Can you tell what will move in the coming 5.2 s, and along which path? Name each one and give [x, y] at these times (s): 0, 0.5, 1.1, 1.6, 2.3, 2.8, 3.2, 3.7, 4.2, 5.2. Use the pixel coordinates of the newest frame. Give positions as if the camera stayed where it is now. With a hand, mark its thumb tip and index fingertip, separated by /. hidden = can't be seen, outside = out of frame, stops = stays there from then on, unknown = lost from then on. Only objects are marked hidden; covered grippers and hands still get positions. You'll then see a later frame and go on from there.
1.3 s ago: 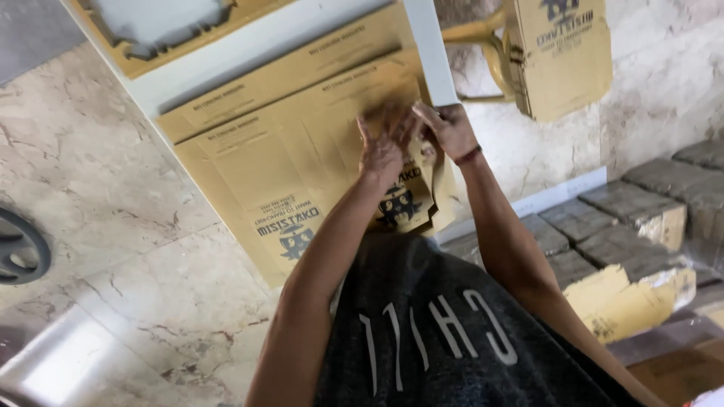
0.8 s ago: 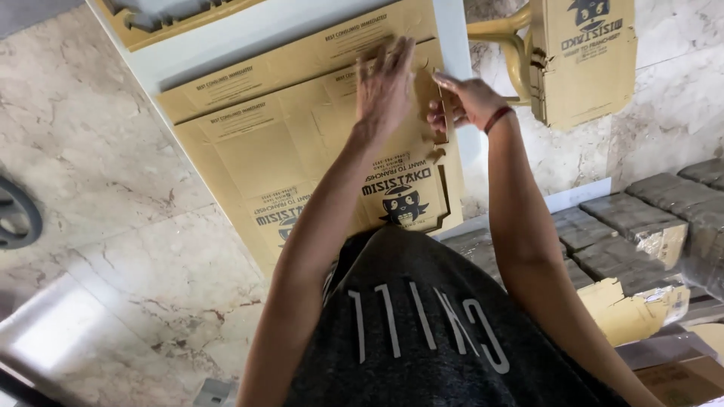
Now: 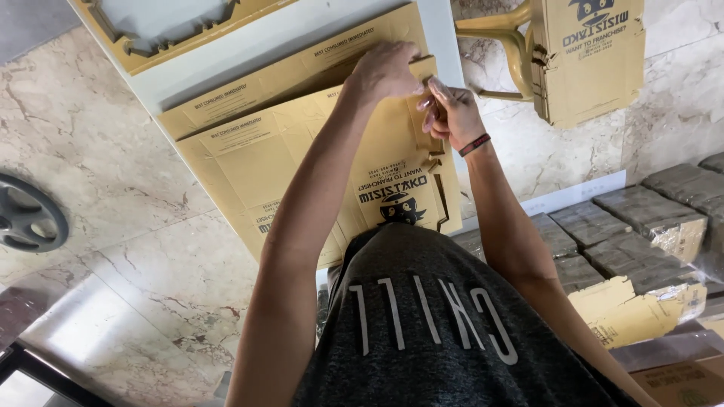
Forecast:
flat brown die-cut cardboard sheet with two printed logos: [322, 170] [322, 171] [325, 173] [325, 169] [319, 164] [324, 155] [324, 155] [324, 155] [330, 169] [307, 176]
left hand: [403, 87]/[409, 64] [402, 87]/[412, 73] [408, 91]/[409, 82] [412, 93]/[411, 85] [378, 81]/[389, 68] [376, 76]/[385, 38] [284, 142]/[266, 111] [305, 251]/[299, 224] [308, 240]/[316, 202] [293, 247]/[305, 201]
right hand: [431, 80]/[420, 107] [419, 86]/[410, 106] [412, 89]/[418, 114] [416, 88]/[419, 107] [409, 85]/[413, 99] [468, 208]/[479, 196] [440, 268]/[443, 264] [340, 258]/[341, 254] [325, 256]/[332, 257] [270, 293]/[275, 279]

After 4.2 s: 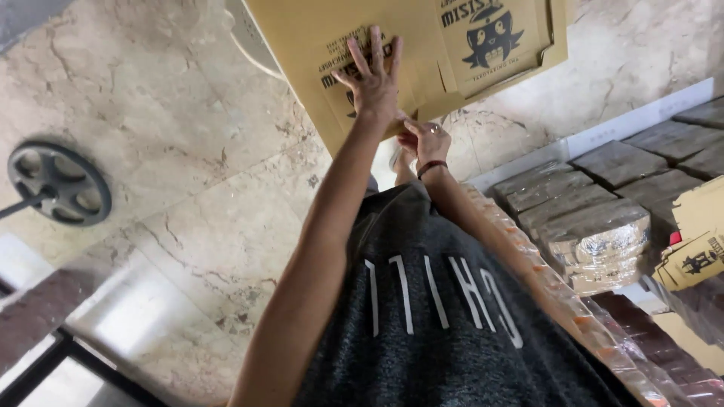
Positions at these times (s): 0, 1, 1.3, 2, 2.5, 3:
flat brown die-cut cardboard sheet with two printed logos: [405, 18] outside [410, 7] outside outside [409, 12]
left hand: [385, 103]/[399, 37] [370, 106]/[388, 31] [374, 95]/[371, 60] [358, 176]/[337, 163] [346, 155]/[327, 134] [341, 135]/[347, 139]
right hand: [406, 124]/[412, 126] [350, 156]/[351, 148] [379, 181]/[371, 162] [609, 252]/[621, 236] [645, 223]/[636, 207] [368, 107]/[375, 109]

